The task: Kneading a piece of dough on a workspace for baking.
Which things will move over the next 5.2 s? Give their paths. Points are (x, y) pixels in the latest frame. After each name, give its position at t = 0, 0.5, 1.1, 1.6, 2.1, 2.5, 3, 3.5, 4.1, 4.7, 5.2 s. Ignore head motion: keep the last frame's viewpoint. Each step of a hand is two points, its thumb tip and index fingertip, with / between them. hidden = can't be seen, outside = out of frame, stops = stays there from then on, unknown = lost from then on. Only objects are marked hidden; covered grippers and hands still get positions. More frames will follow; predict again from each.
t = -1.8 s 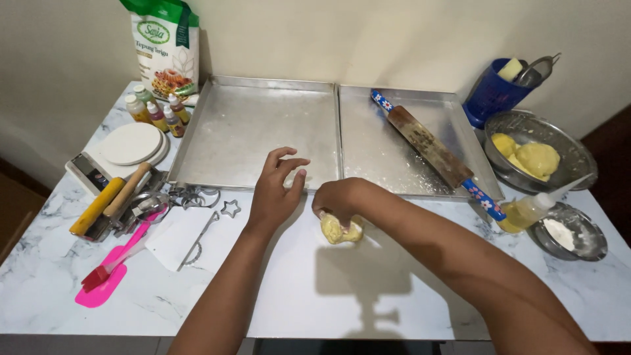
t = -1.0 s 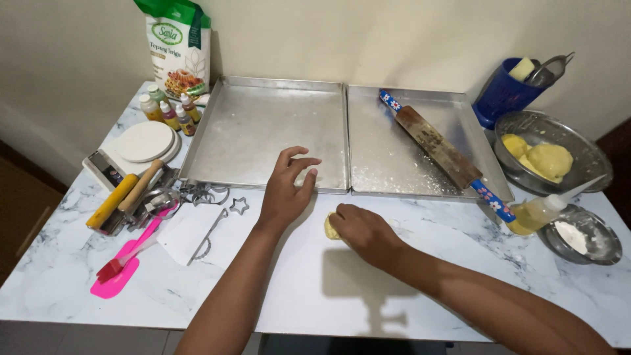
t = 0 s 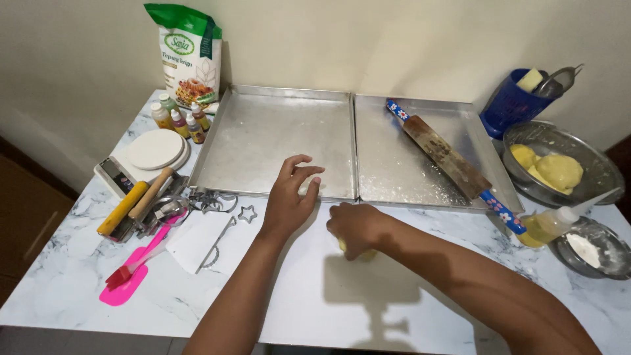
small yellow dough lump: (356, 248) (348, 238) (336, 234) (342, 237) (343, 248) (337, 238) (339, 238) (350, 248) (349, 248) (345, 248) (349, 215)
left hand: (319, 181)/(322, 171) (318, 181)/(322, 170) (320, 182)/(324, 172) (320, 182)/(323, 172) (319, 181)/(322, 171) (319, 181)/(323, 171) (318, 182)/(322, 173) (319, 183)/(323, 173) (321, 183)/(326, 173) (322, 184)/(325, 174) (306, 175)/(309, 165)
right hand: (352, 258)/(339, 233) (363, 244)/(336, 228) (349, 230)/(337, 223) (362, 238)/(348, 223) (358, 259)/(325, 245) (343, 240)/(337, 232) (352, 241)/(334, 230) (365, 252)/(341, 235) (366, 257)/(333, 234) (354, 244)/(345, 240) (351, 223)/(350, 202)

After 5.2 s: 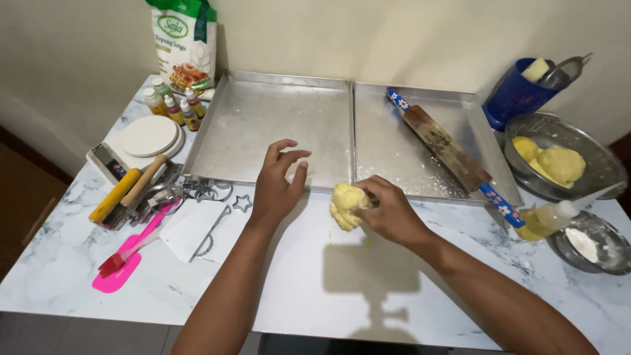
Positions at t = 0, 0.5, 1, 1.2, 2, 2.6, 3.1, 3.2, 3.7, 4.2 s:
small yellow dough lump: (348, 206) (325, 228) (357, 237) (356, 236) (325, 218) (333, 225) (328, 228) (327, 229) (341, 230) (354, 231)
right hand: (350, 214)/(349, 193) (333, 234)/(324, 219) (376, 249)/(375, 230) (371, 248)/(349, 220) (339, 223)/(332, 216) (346, 237)/(321, 203) (343, 236)/(326, 224) (338, 232)/(324, 219) (348, 246)/(341, 231) (368, 234)/(349, 215)

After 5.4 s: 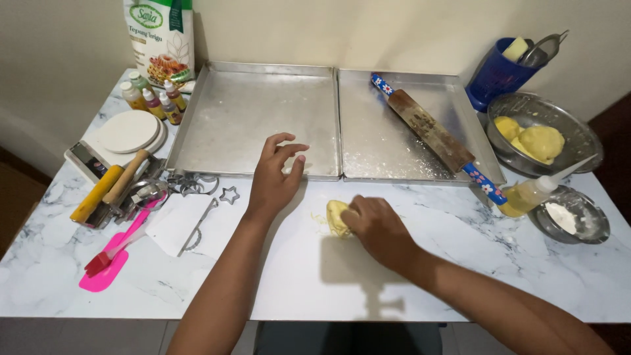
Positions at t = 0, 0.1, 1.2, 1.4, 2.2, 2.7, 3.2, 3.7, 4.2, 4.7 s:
small yellow dough lump: (338, 218) (340, 217) (340, 234) (334, 232) (321, 216) (328, 214) (327, 215) (375, 196) (339, 198) (306, 212)
left hand: (303, 158)/(307, 148) (303, 157)/(307, 147) (303, 159)/(308, 150) (304, 159)/(308, 149) (303, 159)/(307, 149) (291, 158)/(295, 147) stops
right hand: (352, 222)/(348, 220) (355, 227)/(350, 223) (346, 226)/(331, 217) (337, 222)/(326, 214) (328, 207)/(324, 197) (341, 212)/(327, 202) (338, 231)/(320, 202) (380, 207)/(358, 183) (350, 208)/(329, 190) (316, 213)/(291, 210)

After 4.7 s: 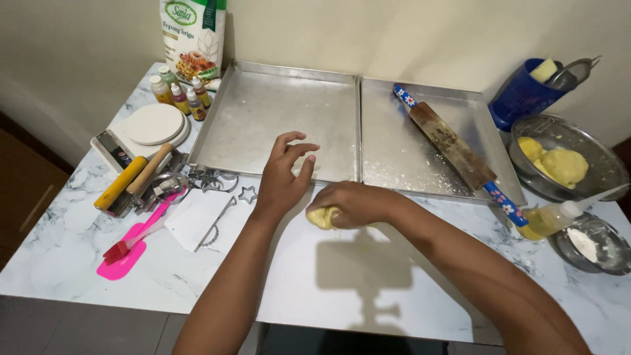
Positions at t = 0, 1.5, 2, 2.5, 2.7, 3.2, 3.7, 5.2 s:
small yellow dough lump: (323, 216) (391, 222) (351, 217) (357, 225) (363, 224) (363, 224) (356, 227) (353, 232)
left hand: (313, 160)/(317, 147) (321, 160)/(325, 150) stops
right hand: (333, 218)/(308, 212) (395, 241)/(376, 206) (352, 235)/(340, 203) (380, 234)/(350, 201) (375, 226)/(354, 195) (379, 215)/(350, 204) (366, 220)/(354, 209) (351, 255)/(357, 216)

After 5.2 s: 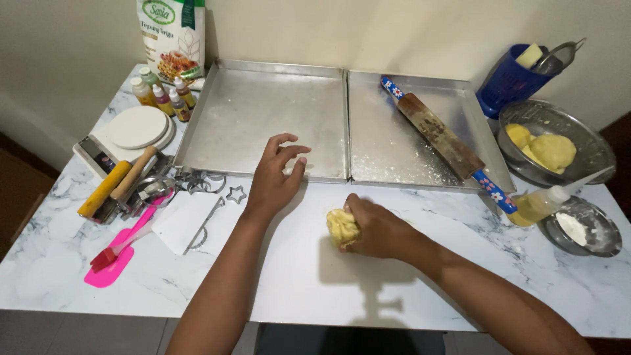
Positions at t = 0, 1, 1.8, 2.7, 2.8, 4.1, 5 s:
small yellow dough lump: (342, 228) (344, 224) (344, 232) (340, 223) (345, 224) (355, 217) (355, 217)
left hand: (305, 161)/(309, 150) (304, 161)/(308, 150) (305, 161)/(309, 151) (309, 162)/(314, 153) (309, 165)/(314, 155) (331, 167)/(334, 158) (329, 167)/(332, 158)
right hand: (341, 250)/(346, 212) (353, 228)/(337, 212) (356, 235)/(343, 223) (352, 222)/(339, 211) (357, 229)/(340, 207) (571, 228)/(556, 206) (581, 209)/(578, 204)

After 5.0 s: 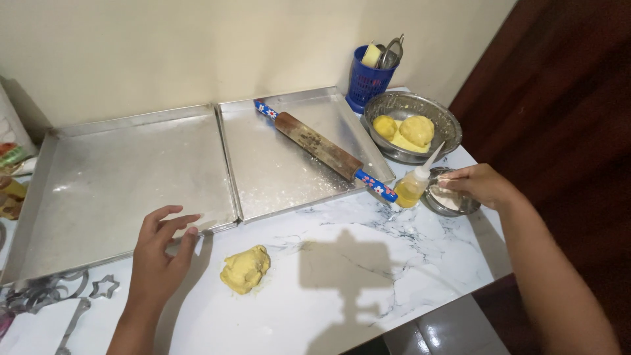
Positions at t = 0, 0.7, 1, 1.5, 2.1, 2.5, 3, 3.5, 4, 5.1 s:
small yellow dough lump: (246, 269) (246, 269) (246, 269) (246, 269) (246, 269) (246, 269) (242, 276) (243, 278) (261, 260) (277, 252)
left hand: (196, 229)/(199, 217) (196, 229)/(199, 216) (193, 229)/(195, 216) (183, 226)/(185, 213) (174, 230)/(178, 216) (170, 229)/(176, 215) (165, 230)/(169, 216) (166, 229)/(171, 215) (168, 228)/(170, 215) (175, 223)/(179, 210)
right hand: (446, 186)/(443, 181) (457, 176)/(452, 173) (485, 149)/(477, 144) (337, 220)/(331, 214) (283, 231)/(271, 231) (258, 255)/(240, 244) (231, 273)/(200, 269) (246, 303)/(208, 274) (262, 281)/(235, 255) (285, 259)/(275, 254)

